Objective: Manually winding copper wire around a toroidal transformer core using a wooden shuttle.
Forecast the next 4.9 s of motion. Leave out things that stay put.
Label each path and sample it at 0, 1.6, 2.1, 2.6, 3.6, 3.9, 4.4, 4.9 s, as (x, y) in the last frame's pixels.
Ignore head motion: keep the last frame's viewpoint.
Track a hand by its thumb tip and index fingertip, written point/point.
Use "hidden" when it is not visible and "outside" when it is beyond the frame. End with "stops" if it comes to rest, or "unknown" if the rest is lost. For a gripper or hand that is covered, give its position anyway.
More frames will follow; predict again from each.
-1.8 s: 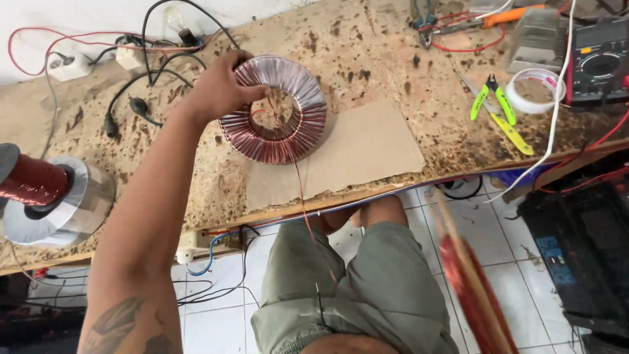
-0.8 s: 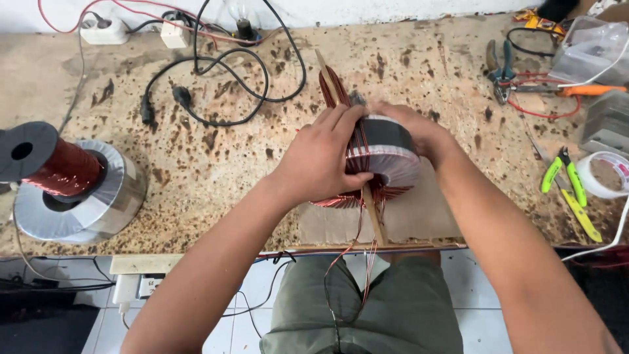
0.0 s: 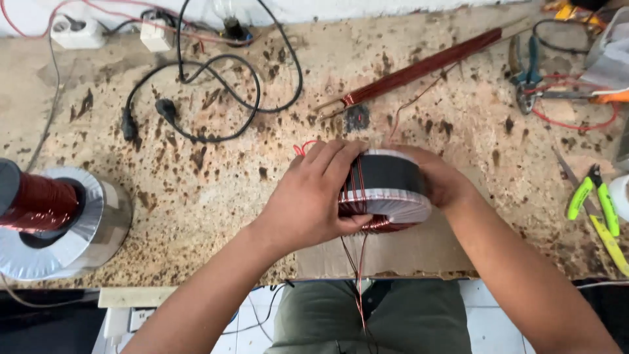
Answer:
toroidal transformer core: (376, 191) (374, 194) (374, 193) (373, 199) (366, 205) (373, 200) stops
copper wire strand: (358, 275) (436, 68) (385, 96) (364, 94) (363, 98) (363, 96) (362, 94) (337, 49)
left hand: (362, 222)/(361, 143) (363, 219)/(360, 144) (365, 222)/(364, 148) (374, 222)/(368, 145) (369, 215)/(346, 205) (372, 216)/(349, 141) (374, 222)/(362, 140) (371, 221)/(361, 145)
right hand: (392, 116)/(377, 150) (490, 1)/outside (383, 88)/(370, 86) (355, 88)/(346, 78) (355, 90)/(347, 88) (354, 90)/(346, 86) (355, 85)/(345, 82) (333, 52)/(317, 49)

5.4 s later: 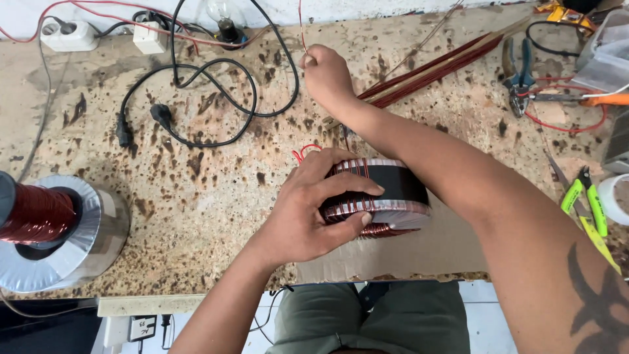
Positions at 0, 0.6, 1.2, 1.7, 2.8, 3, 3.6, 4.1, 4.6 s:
toroidal transformer core: (371, 197) (373, 197) (369, 175) (366, 210) (366, 218) stops
copper wire strand: (309, 59) (330, 50) (326, 41) hidden outside (544, 16) outside outside (578, 72)
left hand: (368, 214)/(377, 189) (368, 210)/(369, 149) (364, 207)/(365, 153) (367, 219)/(360, 141) (366, 221)/(361, 155) stops
right hand: (312, 60)/(298, 71) (335, 59)/(321, 54) (329, 62)/(318, 59) unknown

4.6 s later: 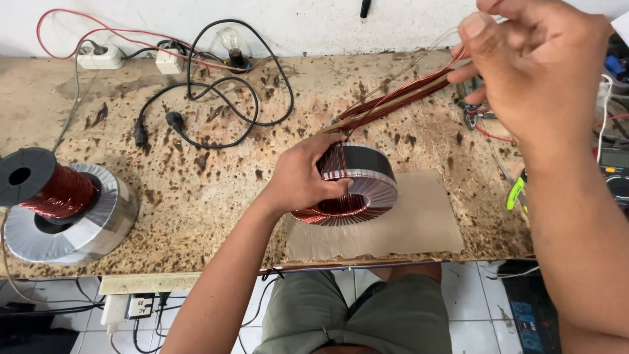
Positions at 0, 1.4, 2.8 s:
toroidal transformer core: (346, 185) (350, 190) (364, 120)
copper wire strand: (460, 54) (365, 96) (414, 210)
left hand: (350, 185)/(343, 137) (349, 182)/(345, 136) (362, 159)/(350, 102)
right hand: (468, 20)/(472, 8) (407, 291)/(397, 283) (437, 202)/(437, 179)

